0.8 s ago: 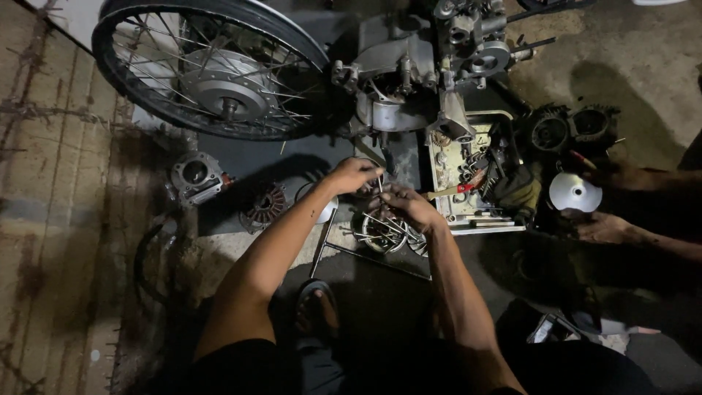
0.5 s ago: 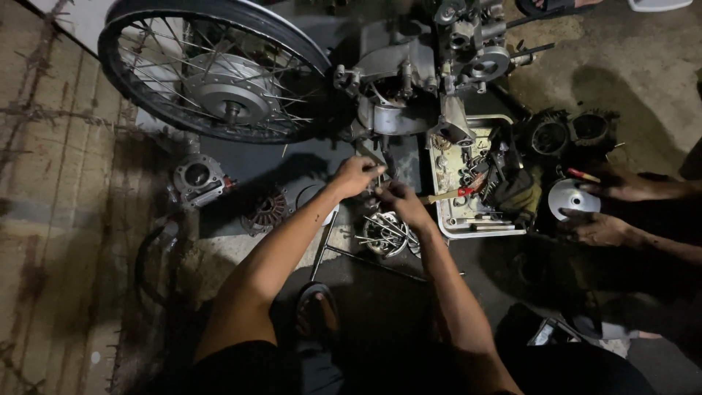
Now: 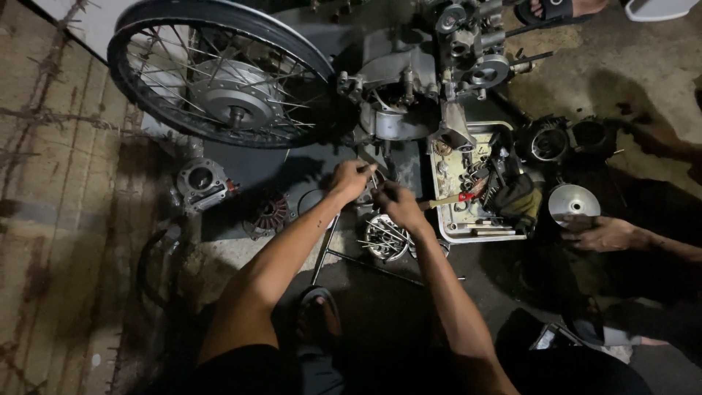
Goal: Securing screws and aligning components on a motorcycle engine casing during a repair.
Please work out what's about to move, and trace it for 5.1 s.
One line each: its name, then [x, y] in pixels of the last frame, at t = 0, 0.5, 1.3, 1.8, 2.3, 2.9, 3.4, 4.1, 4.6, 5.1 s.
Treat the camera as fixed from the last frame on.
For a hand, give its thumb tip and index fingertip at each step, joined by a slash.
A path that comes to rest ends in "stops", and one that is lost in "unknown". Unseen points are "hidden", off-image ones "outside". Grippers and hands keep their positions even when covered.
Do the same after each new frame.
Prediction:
left hand: [377, 167]/[369, 184] [374, 162]/[368, 180] [376, 172]/[368, 179] [375, 168]/[368, 180] [381, 163]/[378, 167] [380, 163]/[378, 169] [357, 194]/[352, 198] [356, 203]/[347, 200] stops
right hand: [375, 194]/[370, 193] [369, 196]/[370, 193] [368, 195]/[371, 200] [375, 188]/[374, 193] [376, 179]/[375, 192] [378, 182]/[378, 190] [384, 174]/[381, 178] [376, 140]/[380, 132] [382, 137]/[384, 126] [379, 132]/[389, 126]

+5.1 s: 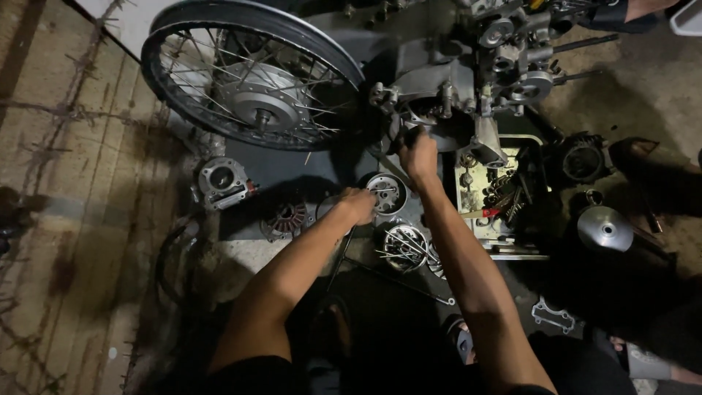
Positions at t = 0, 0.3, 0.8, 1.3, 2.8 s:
right hand: [403, 140]/[413, 135] [399, 139]/[409, 135] [406, 147]/[413, 133] [404, 142]/[414, 127] [414, 162]/[411, 157]

